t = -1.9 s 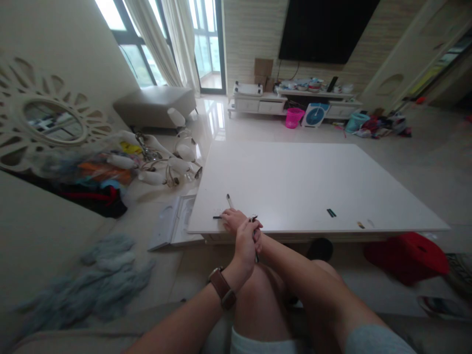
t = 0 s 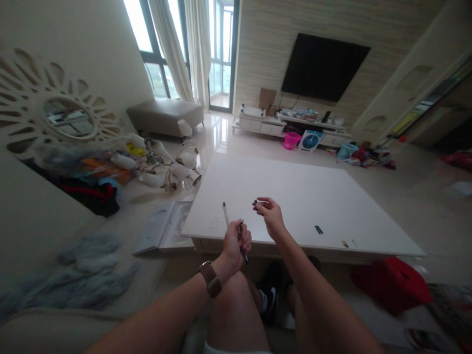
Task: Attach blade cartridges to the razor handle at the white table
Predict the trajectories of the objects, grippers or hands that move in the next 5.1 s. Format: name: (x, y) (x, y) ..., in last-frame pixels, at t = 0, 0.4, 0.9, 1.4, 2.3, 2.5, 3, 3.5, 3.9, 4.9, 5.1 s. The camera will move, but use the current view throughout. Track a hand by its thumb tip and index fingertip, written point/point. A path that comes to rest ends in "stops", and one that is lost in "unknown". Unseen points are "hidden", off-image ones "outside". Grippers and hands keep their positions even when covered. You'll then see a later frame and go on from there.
black and silver razor handle: (243, 243) (246, 246) (244, 246) (252, 230) (254, 231) (254, 232) (253, 232) (251, 231) (247, 235) (253, 233) (252, 231)
dark green blade cartridge: (255, 204) (258, 215) (252, 217) (255, 219) (257, 221) (257, 222) (258, 222) (256, 221) (259, 218) (255, 219) (253, 218)
left hand: (244, 220)/(242, 237) (246, 223)/(247, 237) (248, 224)/(252, 233) (256, 222)/(257, 234) (261, 225)/(259, 237) (261, 225)/(260, 237) (260, 224)/(259, 236) (260, 224)/(260, 234) (250, 222)/(254, 230) (259, 224)/(256, 235) (258, 222)/(253, 234)
right hand: (255, 204)/(257, 200) (257, 216)/(258, 211) (253, 219)/(257, 218) (256, 219)/(259, 217) (255, 220)/(259, 220) (255, 220)/(259, 220) (256, 220)/(259, 220) (256, 223)/(258, 220) (257, 219)/(256, 213) stops

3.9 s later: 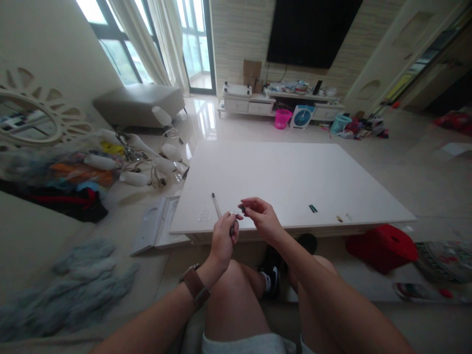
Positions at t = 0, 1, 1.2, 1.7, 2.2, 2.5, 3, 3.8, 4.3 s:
right hand: (243, 209)/(243, 202) (241, 211)/(241, 206) (242, 210)/(240, 205) (242, 210)/(240, 205) (244, 213)/(243, 210) (241, 216)/(239, 208) (241, 211)/(240, 207) (244, 212)/(241, 207) (243, 210)/(234, 208)

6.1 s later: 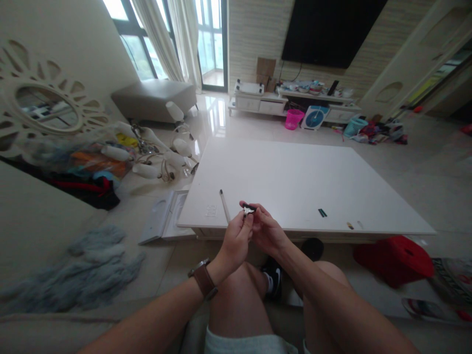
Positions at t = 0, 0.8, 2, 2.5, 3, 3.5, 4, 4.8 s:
black and silver razor handle: (246, 216) (246, 218) (250, 222) (250, 219) (247, 221) (246, 234) (243, 237) (242, 235)
dark green blade cartridge: (249, 207) (249, 209) (255, 215) (253, 213) (251, 215) (248, 221) (244, 228) (244, 227)
left hand: (255, 212)/(254, 222) (254, 214)/(253, 224) (260, 219)/(258, 230) (260, 215)/(256, 228) (255, 218)/(249, 229) (248, 216)/(247, 242) (245, 215)/(241, 241) (249, 219)/(238, 242)
right hand: (256, 210)/(251, 207) (255, 213)/(254, 211) (260, 222)/(254, 205) (259, 217)/(251, 205) (256, 217)/(249, 206) (250, 224)/(240, 215) (244, 235)/(241, 225) (246, 227)/(240, 216)

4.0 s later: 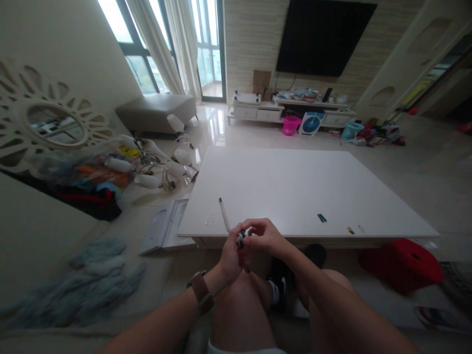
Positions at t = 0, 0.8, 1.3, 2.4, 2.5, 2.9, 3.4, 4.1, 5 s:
black and silver razor handle: (241, 246) (239, 244) (239, 239) (240, 238) (242, 236) (253, 234) (248, 231) (254, 239) (261, 244)
dark green blade cartridge: (242, 236) (242, 236) (239, 231) (244, 226) (245, 225) (256, 210) (253, 210) (253, 213) (258, 217)
left hand: (242, 224)/(240, 250) (246, 228)/(236, 250) (241, 219)/(234, 248) (241, 218)/(238, 247) (242, 219)/(240, 246) (251, 225)/(259, 240) (250, 225)/(253, 236) (253, 229)/(262, 240) (267, 235)/(266, 243)
right hand: (242, 243)/(239, 234) (243, 235)/(238, 225) (240, 238)/(237, 227) (244, 233)/(244, 218) (245, 231)/(245, 217) (262, 209)/(257, 208) (259, 209)/(255, 208) (258, 209)/(252, 209) unknown

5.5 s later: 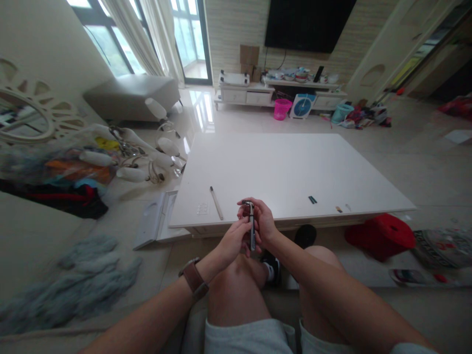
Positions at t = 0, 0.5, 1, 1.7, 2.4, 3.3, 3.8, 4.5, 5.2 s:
black and silver razor handle: (252, 229) (252, 230) (252, 231) (251, 231) (251, 231) (253, 230) (244, 214) stops
dark green blade cartridge: (248, 203) (247, 203) (247, 204) (247, 205) (248, 205) (250, 205) (240, 190) (245, 194) (241, 197)
left hand: (256, 222)/(257, 227) (255, 227)/(257, 228) (255, 231)/(256, 232) (254, 233)/(256, 232) (254, 236)/(257, 231) (255, 236)/(257, 233) (254, 219)/(251, 212) (236, 209)/(229, 198) (246, 214)/(240, 203)
right hand: (250, 197)/(240, 205) (249, 199)/(240, 206) (249, 200)/(241, 206) (249, 200)/(242, 207) (249, 201)/(241, 207) (251, 199)/(241, 207) (245, 200)/(239, 203) (241, 202)/(236, 202) (237, 204)/(234, 205)

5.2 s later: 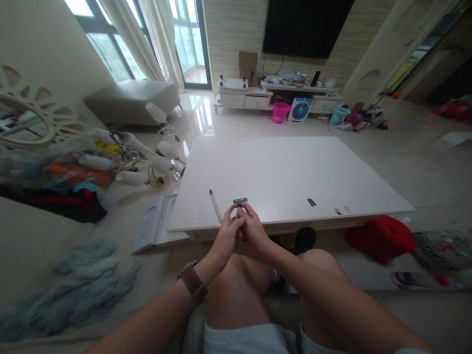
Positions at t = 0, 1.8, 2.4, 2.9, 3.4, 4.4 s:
black and silver razor handle: (240, 216) (283, 211) (295, 226) (289, 202) (284, 188) (277, 190)
dark green blade cartridge: (240, 201) (278, 203) (288, 221) (289, 193) (283, 182) (275, 184)
right hand: (237, 208)/(234, 208) (283, 209)/(277, 217) (292, 227)/(292, 234) (289, 198)/(287, 204) (285, 190)/(283, 197) (276, 191)/(273, 198)

